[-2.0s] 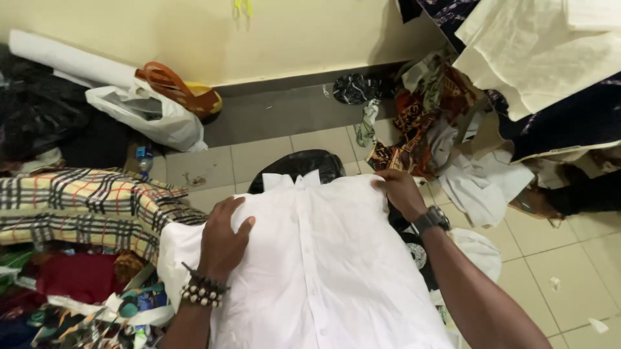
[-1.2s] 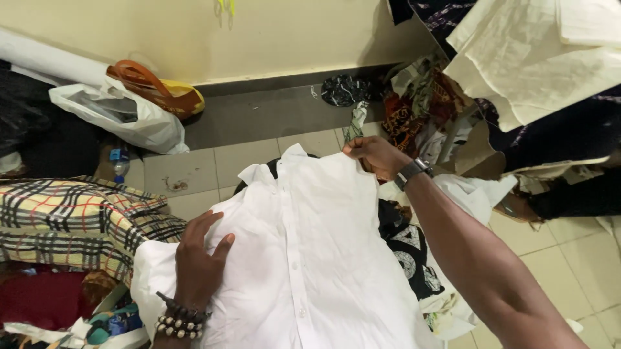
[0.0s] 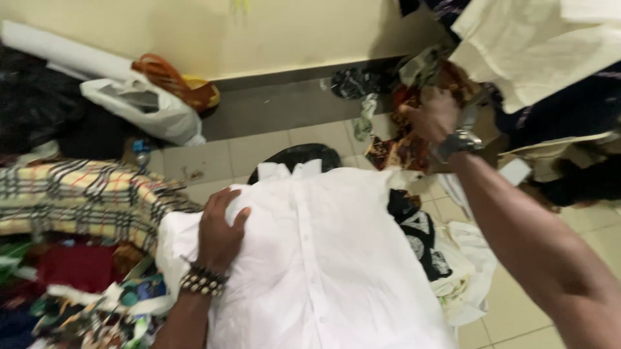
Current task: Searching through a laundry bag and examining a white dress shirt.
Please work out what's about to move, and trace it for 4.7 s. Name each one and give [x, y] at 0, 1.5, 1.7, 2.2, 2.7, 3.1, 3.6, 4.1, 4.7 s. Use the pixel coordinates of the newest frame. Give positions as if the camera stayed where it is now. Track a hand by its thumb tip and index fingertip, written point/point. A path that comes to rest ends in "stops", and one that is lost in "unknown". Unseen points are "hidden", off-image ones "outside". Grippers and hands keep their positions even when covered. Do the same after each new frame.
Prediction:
white dress shirt: [312, 269] [304, 274] [303, 274] [302, 274] [304, 276] [304, 275] [304, 258] [304, 276] [304, 275]
left hand: [246, 210]/[236, 192] [297, 231]/[294, 234] [295, 228]/[291, 232] [295, 225]/[293, 230] [296, 231]/[290, 232] [295, 231]/[288, 232] [299, 229]/[294, 226] [298, 235]/[293, 238] [292, 234]/[292, 225]
right hand: [408, 109]/[426, 119] [295, 248]/[308, 242] [302, 249]/[310, 248] [305, 238]/[309, 213] [307, 230]/[306, 232] [303, 231]/[301, 234] [307, 230]/[304, 230] [306, 232]/[302, 232] [317, 227]/[318, 218]

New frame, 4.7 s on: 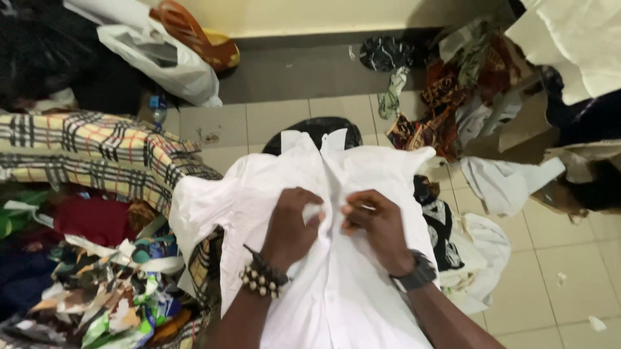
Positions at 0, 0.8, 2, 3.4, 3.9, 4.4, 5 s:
white dress shirt: [326, 257] [327, 262] [330, 255] [326, 264] [326, 263] [332, 249] [333, 267]
left hand: [316, 214]/[317, 205] [315, 254]/[314, 247] [330, 249]/[327, 236] [329, 246]/[329, 244] [332, 243]/[333, 234] [335, 230]/[328, 220] [240, 209]/[206, 191]
right hand: [343, 209]/[344, 201] [316, 275]/[338, 259] [341, 245]/[339, 246] [343, 243]/[340, 247] [342, 237]/[336, 241] [357, 216]/[351, 222] [436, 198]/[441, 197]

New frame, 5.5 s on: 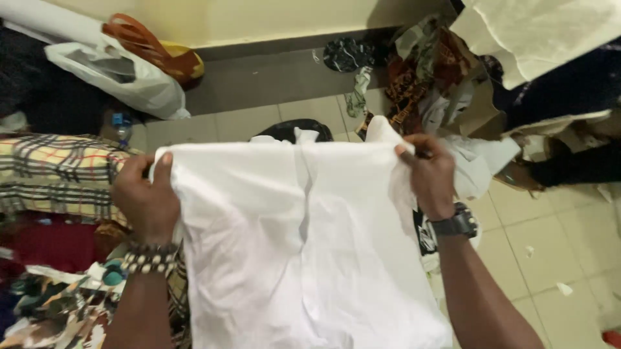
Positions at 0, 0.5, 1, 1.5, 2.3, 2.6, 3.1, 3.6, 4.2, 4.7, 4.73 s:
white dress shirt: [306, 242] [296, 221] [297, 221] [293, 224] [290, 218] [290, 218] [290, 218] [289, 221] [295, 222] stops
left hand: [172, 159]/[162, 159] [228, 216]/[198, 200] [204, 216]/[187, 208] [181, 285]/[165, 277] [300, 320]/[309, 304] [278, 256]/[283, 249] [267, 236]/[284, 221] [306, 247]/[296, 229] [304, 241]/[304, 232] [306, 236]/[306, 226] [308, 237]/[306, 226]
right hand: [395, 153]/[400, 146] [382, 196]/[390, 194] [398, 194]/[403, 189] [408, 232]/[416, 221] [344, 282]/[323, 258] [328, 265]/[324, 260] [297, 251]/[309, 219] [312, 244]/[313, 233] [310, 236]/[315, 233] [318, 227]/[312, 233] [318, 228]/[312, 232]

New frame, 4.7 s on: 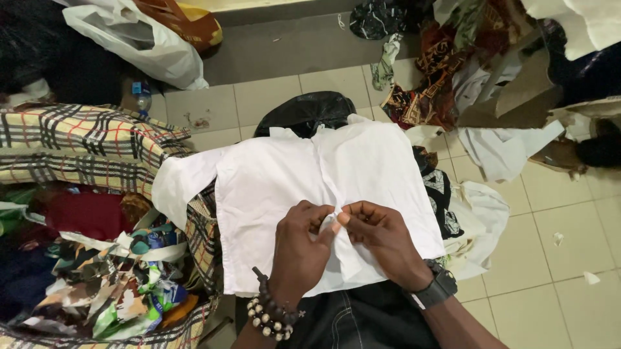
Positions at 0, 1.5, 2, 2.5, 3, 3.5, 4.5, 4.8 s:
white dress shirt: [322, 206] [309, 205] [319, 208] [331, 158] [319, 213] [320, 203] stops
left hand: [335, 223]/[333, 212] [242, 207]/[204, 184] [226, 203]/[218, 209] [168, 137]/[177, 117] [207, 223]/[201, 217] [313, 172]/[316, 168] [328, 185]/[328, 180] [325, 184]/[326, 177]
right hand: [345, 214]/[338, 218] [453, 302]/[439, 302] [420, 179]/[437, 180] [477, 129]/[469, 117] [443, 189]/[455, 181] [325, 196]/[335, 174] [332, 181]/[332, 184] [334, 177]/[338, 176]

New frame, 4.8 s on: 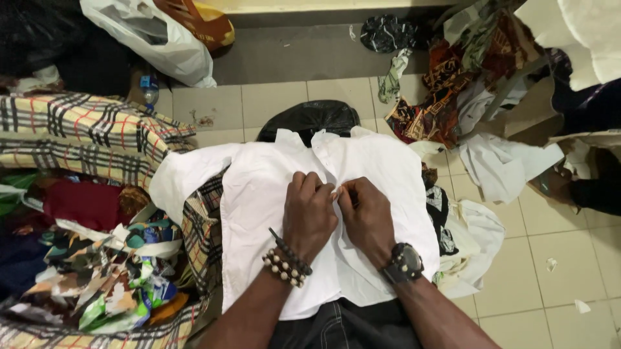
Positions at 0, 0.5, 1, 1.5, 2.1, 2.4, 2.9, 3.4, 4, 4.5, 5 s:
white dress shirt: [328, 215] [327, 219] [326, 220] [323, 225] [326, 234] [331, 232] [346, 232] [329, 233] [326, 227] [329, 231] [336, 226]
left hand: [331, 196]/[332, 189] [341, 203]/[333, 194] [339, 210]/[326, 202] [341, 206]/[328, 199] [313, 237]/[314, 229] [311, 337]/[325, 330] [320, 165]/[315, 147] [329, 168]/[326, 162] [315, 148]/[303, 150] [313, 147]/[309, 137] [334, 169]/[334, 140]
right hand: [340, 189]/[344, 189] [344, 191]/[340, 194] [344, 198]/[338, 199] [345, 192]/[341, 194] [416, 196]/[413, 197] [450, 245]/[454, 246] [573, 277]/[575, 275] [402, 157]/[410, 145] [358, 161]/[366, 147] [359, 150]/[378, 156] [366, 153]/[369, 131]

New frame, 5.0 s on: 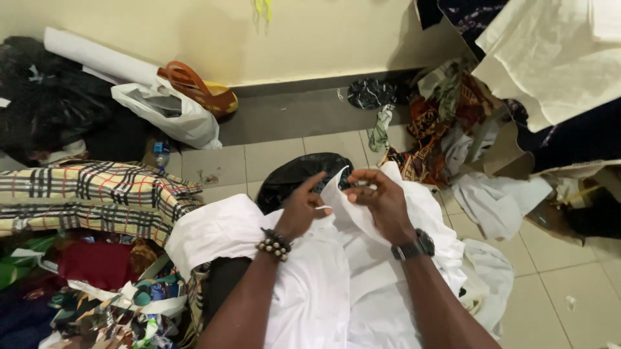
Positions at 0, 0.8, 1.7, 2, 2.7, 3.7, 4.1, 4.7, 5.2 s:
left hand: [328, 211]/[325, 184] [333, 198]/[329, 186] [310, 196]/[317, 190] [314, 202]/[319, 199] [315, 199]/[313, 194] [319, 207]/[317, 202] [314, 204]/[313, 199] [327, 205]/[322, 198] [318, 202]/[310, 199]
right hand: [354, 194]/[355, 174] [339, 200]/[342, 191] [351, 190]/[348, 189] [346, 196]/[346, 196] [330, 203]/[331, 200] [329, 210]/[327, 207] stops

